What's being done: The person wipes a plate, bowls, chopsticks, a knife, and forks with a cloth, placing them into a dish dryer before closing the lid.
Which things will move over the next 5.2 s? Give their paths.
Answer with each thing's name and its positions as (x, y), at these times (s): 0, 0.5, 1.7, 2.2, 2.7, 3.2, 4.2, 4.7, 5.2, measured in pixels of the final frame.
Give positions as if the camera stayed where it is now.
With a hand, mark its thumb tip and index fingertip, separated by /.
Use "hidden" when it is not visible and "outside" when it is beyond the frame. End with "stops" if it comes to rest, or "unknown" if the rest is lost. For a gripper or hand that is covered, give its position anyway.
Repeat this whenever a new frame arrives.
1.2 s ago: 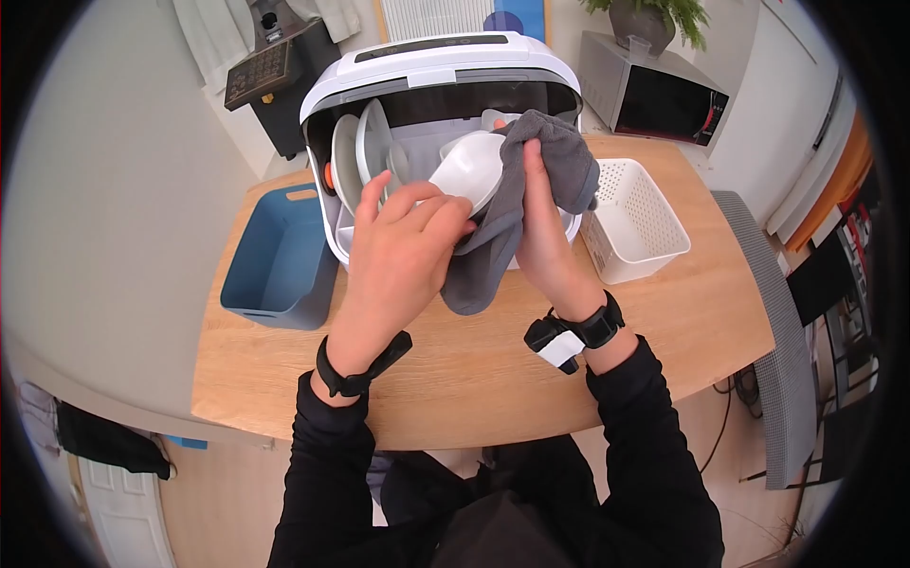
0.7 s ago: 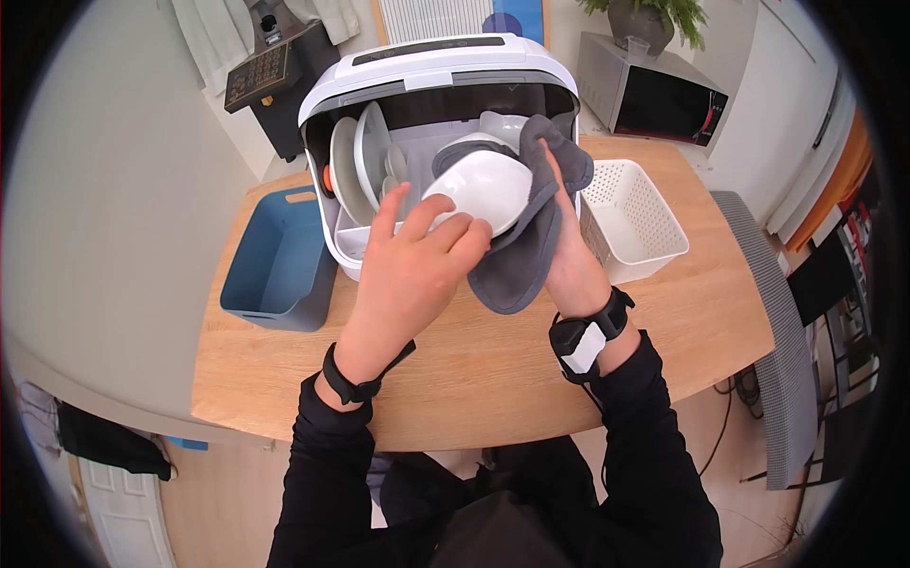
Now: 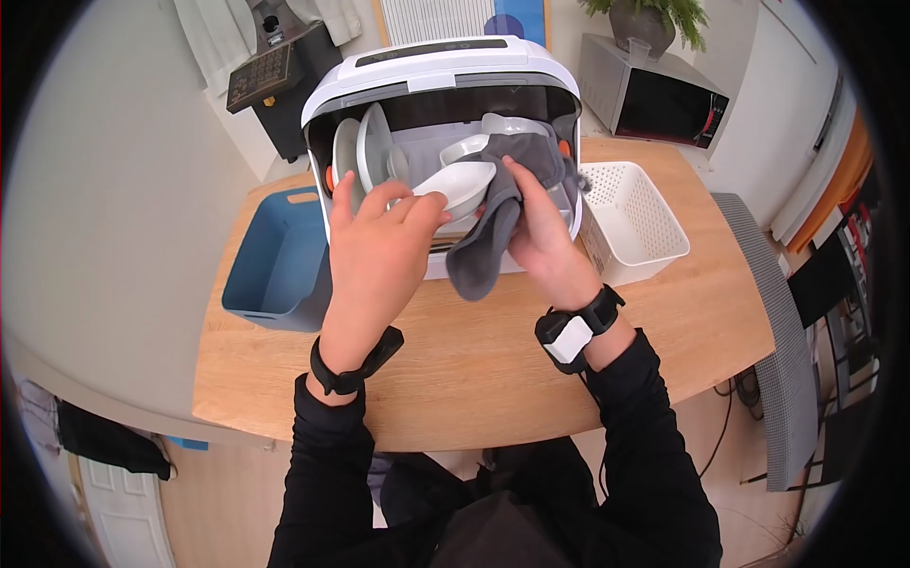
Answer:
small white bowl: (454, 193) (463, 192) (461, 174) (444, 164) (458, 172) (448, 196) (436, 202) (432, 240) (430, 201)
gray cloth: (505, 196) (512, 164) (503, 163) (498, 182) (512, 176) (502, 177) (464, 236) (458, 207) (466, 253)
left hand: (433, 213)/(433, 204) (437, 209)/(434, 200) (454, 217)/(449, 200) (432, 209)/(437, 200) (458, 232)/(461, 233) (435, 196)/(419, 170) (420, 202)/(422, 173) (418, 203)/(430, 187) (420, 206)/(423, 170)
right hand: (510, 157)/(487, 160) (488, 186)/(509, 140) (521, 153)/(488, 143) (509, 147)/(454, 164) (493, 190)/(487, 177) (482, 198)/(476, 171) (448, 258)/(435, 223) (459, 249)/(451, 242) (438, 220)/(429, 216)

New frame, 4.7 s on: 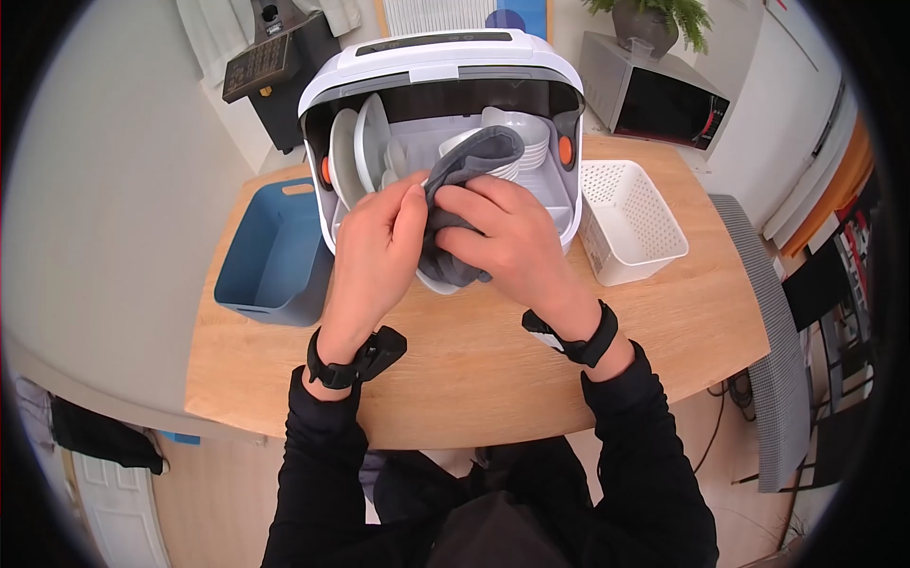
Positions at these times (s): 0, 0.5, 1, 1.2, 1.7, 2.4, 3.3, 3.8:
small white bowl: (434, 234) (433, 194) (441, 197) (436, 199) (432, 204) (430, 159) (484, 146) (482, 148)
gray cloth: (461, 202) (468, 249) (466, 249) (455, 262) (464, 228) (545, 182) (519, 167) (578, 157)
left hand: (419, 196)/(432, 180) (422, 199)/(426, 161) (422, 198)/(431, 170) (414, 192)/(423, 171) (418, 195)/(423, 176) (380, 138)/(385, 142) (448, 132)/(448, 135) (444, 131)/(435, 137)
right hand: (460, 244)/(452, 237) (441, 214)/(430, 210) (439, 243)/(429, 212) (439, 269)/(429, 243) (451, 244)/(442, 218) (527, 169)/(552, 174) (530, 172)/(517, 160) (570, 161)/(580, 146)

